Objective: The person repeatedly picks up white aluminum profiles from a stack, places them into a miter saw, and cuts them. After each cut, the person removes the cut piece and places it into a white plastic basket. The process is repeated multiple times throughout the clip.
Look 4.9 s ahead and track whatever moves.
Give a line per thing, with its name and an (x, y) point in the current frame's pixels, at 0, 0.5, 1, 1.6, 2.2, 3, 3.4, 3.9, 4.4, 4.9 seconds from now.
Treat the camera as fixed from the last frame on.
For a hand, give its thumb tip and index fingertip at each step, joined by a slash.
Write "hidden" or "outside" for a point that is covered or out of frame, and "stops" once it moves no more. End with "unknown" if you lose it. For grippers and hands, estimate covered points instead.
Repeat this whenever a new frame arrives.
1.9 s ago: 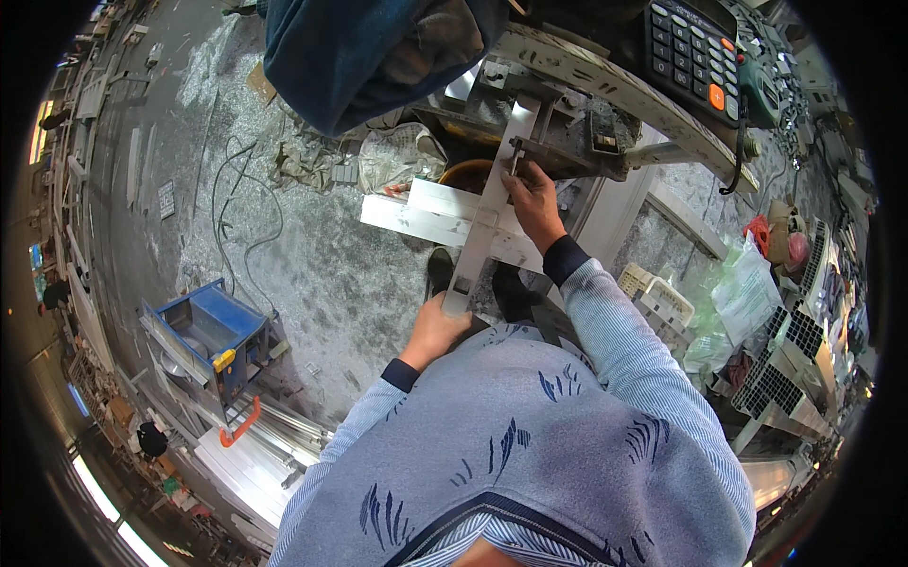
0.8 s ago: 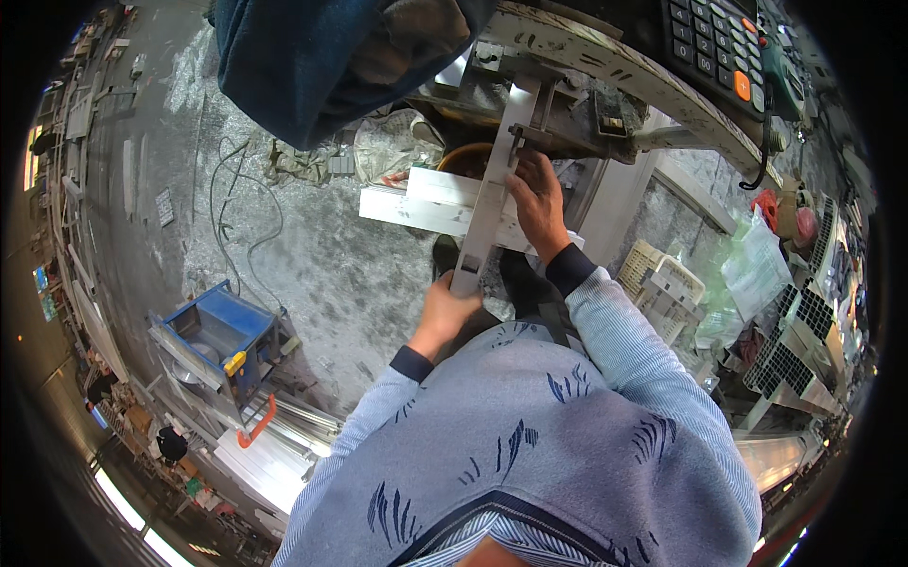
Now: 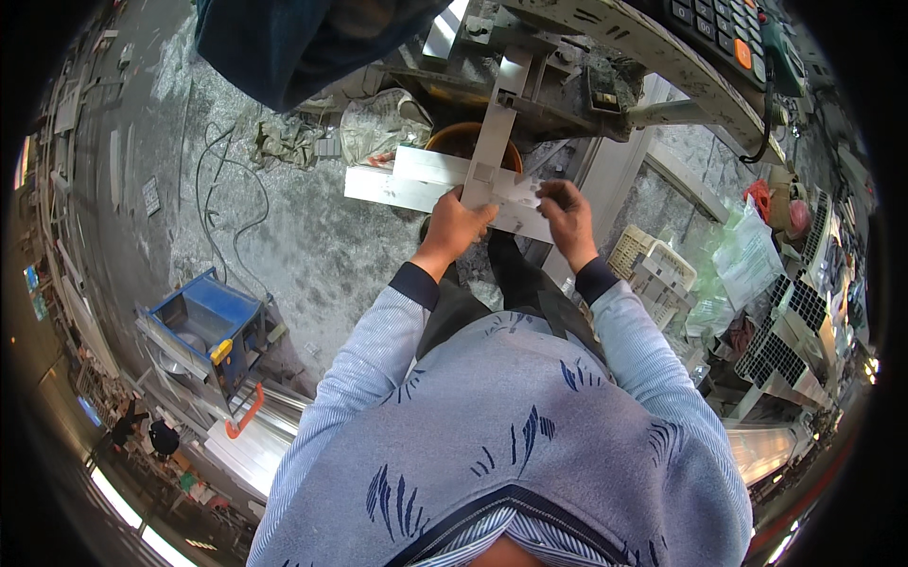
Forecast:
aluminum profile with square holes: (495, 130) (495, 134) (496, 140) (506, 137) (508, 131) (510, 131) (512, 129) (514, 130) (511, 144) (470, 209)
left hand: (494, 208)/(488, 203) (494, 220)/(486, 208) (497, 214)/(491, 207) (505, 213)/(497, 205) (514, 202)/(501, 182) (513, 201)/(505, 188) (514, 199)/(502, 187) (517, 203)/(501, 191) (509, 237)/(493, 222) (431, 317)/(427, 301)
right hand: (544, 202)/(541, 189) (611, 128)/(619, 102) (605, 133)/(614, 96) (548, 145)/(567, 106) (495, 110)/(493, 112) (497, 108)/(497, 117) (497, 106)/(498, 115) (500, 107)/(500, 116) (489, 147)/(491, 156) (428, 281)/(423, 249)

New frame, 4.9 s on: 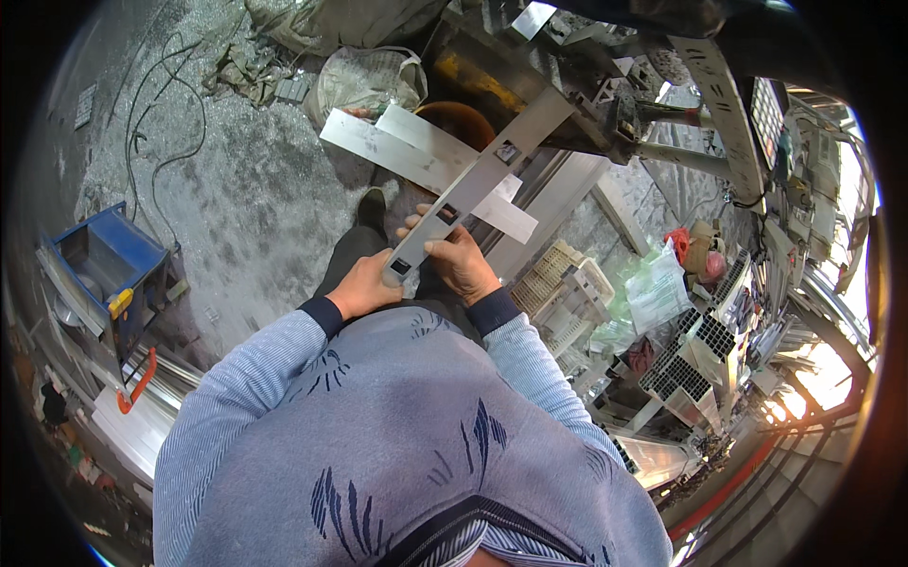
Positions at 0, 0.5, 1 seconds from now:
aluminum profile with square holes: (480, 181) (651, 16) (543, 253)
left hand: (403, 287)/(398, 269) (409, 231)/(409, 202) (430, 226)/(433, 209)
right hand: (428, 243)/(420, 210) (555, 104)/(612, 95) (512, 313)/(536, 304)

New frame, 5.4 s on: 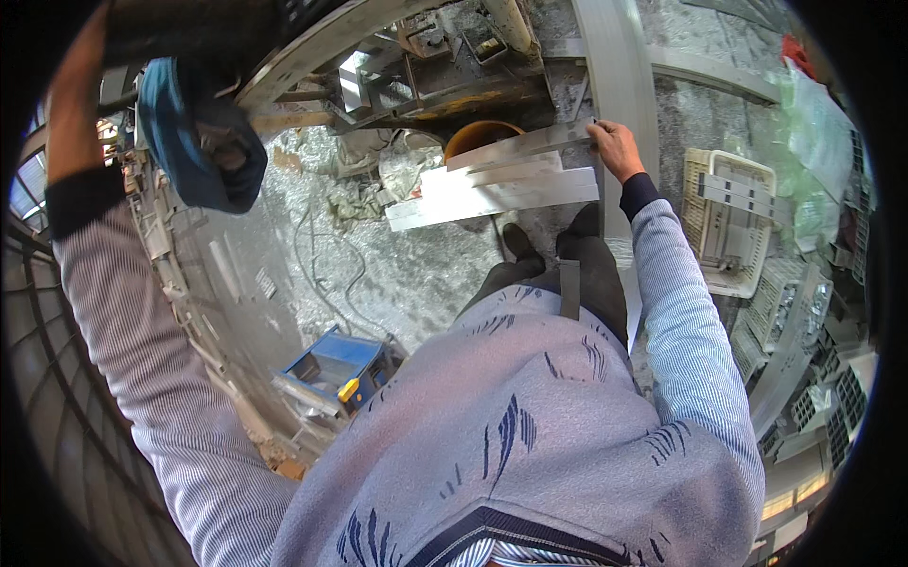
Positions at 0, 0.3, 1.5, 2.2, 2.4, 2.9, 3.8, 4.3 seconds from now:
aluminum profile: (522, 146) (547, 160) (461, 184) (470, 176) (472, 183) (465, 189) (462, 140) (463, 128)
right hand: (589, 125)/(590, 134) (633, 148)/(632, 155) (457, 138)/(458, 127) (456, 124)/(451, 102) (460, 125)/(448, 110) (454, 126)/(450, 116) (532, 72)/(530, 60) (548, 4)/(549, 3)

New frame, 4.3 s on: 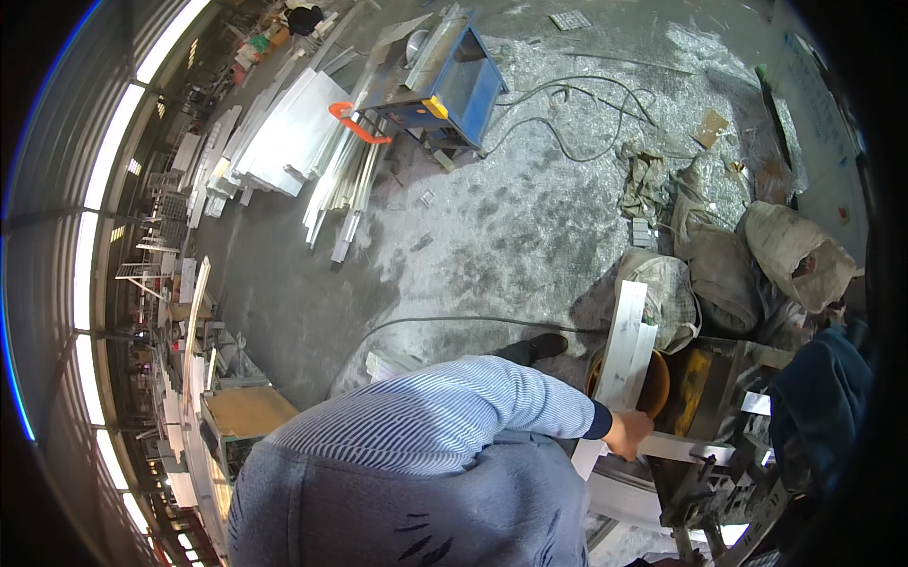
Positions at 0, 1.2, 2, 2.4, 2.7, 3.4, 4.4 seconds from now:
aluminum profile: (672, 447) (707, 455) (694, 444) (693, 437) (679, 423) hidden (703, 413)
left hand: (628, 457)/(633, 438) (670, 468)/(669, 458) (661, 452)/(671, 429) (653, 445)/(674, 420) (653, 435)/(668, 415) (637, 428)/(649, 422) (676, 420)/(682, 412)
right hand: (691, 534)/(692, 528) outside/(692, 564) (692, 560)/(691, 557) (676, 536)/(681, 537) (658, 506)/(666, 506) (631, 523)/(643, 525) (693, 518)/(700, 520)

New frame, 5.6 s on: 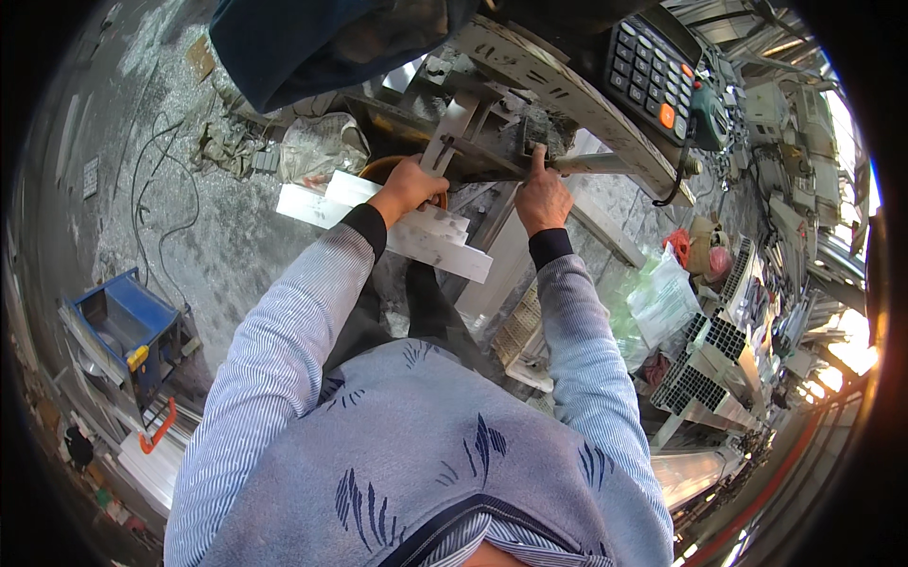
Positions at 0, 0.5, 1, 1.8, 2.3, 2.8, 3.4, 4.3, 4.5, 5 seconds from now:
aluminum profile: (445, 139) (450, 139) (451, 135) (453, 137) (457, 135) (434, 186) (438, 176) stops
left hand: (446, 184)/(440, 177) (452, 183)/(443, 173) (452, 180)/(447, 174) (456, 177)/(443, 170) (459, 176)/(444, 167) (415, 267)/(402, 245) (422, 246)/(412, 231) (424, 245)/(419, 236) stops
right hand: (530, 183)/(541, 148) (493, 167)/(499, 152) (475, 128)/(449, 120) (483, 119)/(444, 114) (483, 122)/(448, 124) (439, 208)/(411, 203) (448, 184)/(420, 187) (543, 174)/(558, 152) (539, 173)/(554, 149) (522, 179)/(541, 149)

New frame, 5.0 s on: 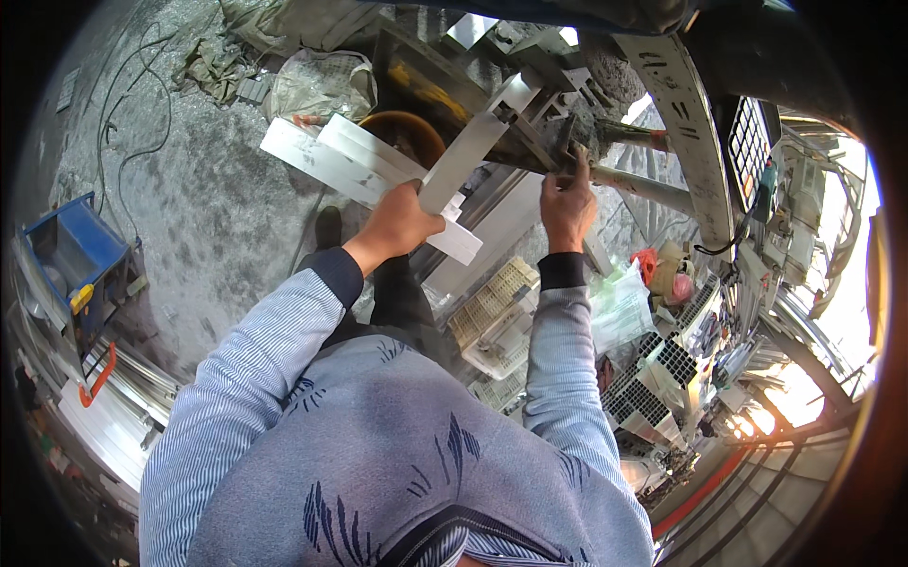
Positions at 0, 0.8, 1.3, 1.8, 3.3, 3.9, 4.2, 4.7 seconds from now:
aluminum profile: (472, 145) (469, 152) (469, 151) (470, 149) (468, 158) (418, 192) (387, 183) (337, 199)
left hand: (440, 219)/(430, 207) (444, 219)/(431, 199) (442, 216)/(430, 198) (443, 216)/(430, 197) (434, 235)/(416, 218) (367, 314)/(351, 290) (324, 257)/(306, 237) (275, 198)/(277, 176)
right hand: (548, 174)/(575, 149) (474, 116)/(470, 118) (471, 114)/(470, 119) (472, 116)/(471, 121) (462, 132)/(458, 137) (366, 231)/(369, 228) (356, 244)/(365, 229) (412, 233)/(415, 201)

